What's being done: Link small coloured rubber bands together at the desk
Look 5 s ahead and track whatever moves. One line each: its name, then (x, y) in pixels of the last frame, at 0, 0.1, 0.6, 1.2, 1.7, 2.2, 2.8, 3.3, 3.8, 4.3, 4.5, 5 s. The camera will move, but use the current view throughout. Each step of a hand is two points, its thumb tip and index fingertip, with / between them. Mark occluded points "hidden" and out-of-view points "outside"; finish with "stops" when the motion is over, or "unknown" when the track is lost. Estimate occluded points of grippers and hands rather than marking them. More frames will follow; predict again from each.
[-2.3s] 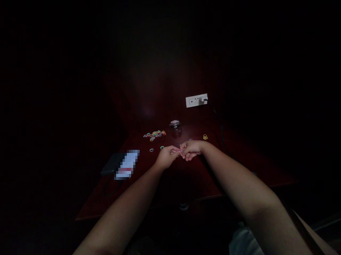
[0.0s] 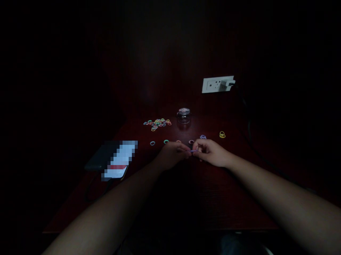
right hand: (192, 154)/(194, 153) (192, 153)/(194, 153) (193, 154)/(197, 154) (193, 153)/(193, 149) (193, 153)/(193, 153) (193, 153)/(195, 154) (193, 155)/(198, 156) (193, 159)/(201, 158) (194, 154)/(194, 156) (194, 156)/(198, 156) (196, 154)/(200, 154) (196, 153)/(197, 148)

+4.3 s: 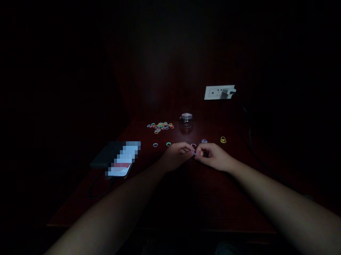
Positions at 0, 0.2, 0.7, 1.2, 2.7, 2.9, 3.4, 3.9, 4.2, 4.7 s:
right hand: (195, 158)/(199, 159) (198, 157)/(201, 157) (197, 155)/(199, 150) (196, 152)/(197, 153) (197, 152)/(197, 154) (198, 152)/(197, 154) (196, 154)/(196, 153) (197, 153)/(196, 154) (197, 152)/(196, 153) (200, 151)/(198, 151)

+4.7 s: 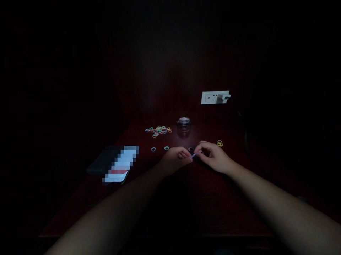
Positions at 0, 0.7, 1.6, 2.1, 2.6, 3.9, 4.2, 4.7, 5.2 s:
left hand: (193, 160)/(191, 158) (194, 161)/(191, 158) (194, 162)/(191, 161) (195, 163)/(192, 163) (194, 163)/(191, 163) (192, 165)/(190, 166) (192, 164)/(189, 165) (191, 163)/(189, 165) (188, 161)/(187, 161)
right hand: (197, 154)/(195, 155) (194, 158)/(194, 159) (194, 159)/(195, 160) (195, 157)/(196, 158) (193, 162)/(194, 161) (195, 160)/(194, 161) (195, 160)/(194, 162) (195, 158)/(195, 160) (193, 163)/(193, 164)

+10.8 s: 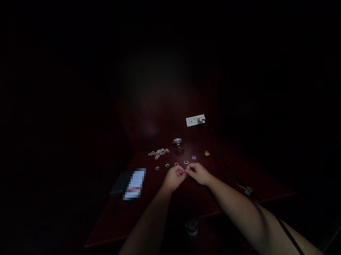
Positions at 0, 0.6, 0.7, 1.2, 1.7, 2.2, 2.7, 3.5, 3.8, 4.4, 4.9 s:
right hand: (185, 171)/(187, 174) (186, 169)/(188, 172) (186, 167)/(188, 171) (188, 168)/(187, 166) (186, 174)/(184, 169) (185, 176)/(183, 173) (186, 174)/(184, 174) (187, 172)/(186, 173) (187, 171)/(187, 173) (187, 171)/(187, 172) (186, 172)/(186, 171)

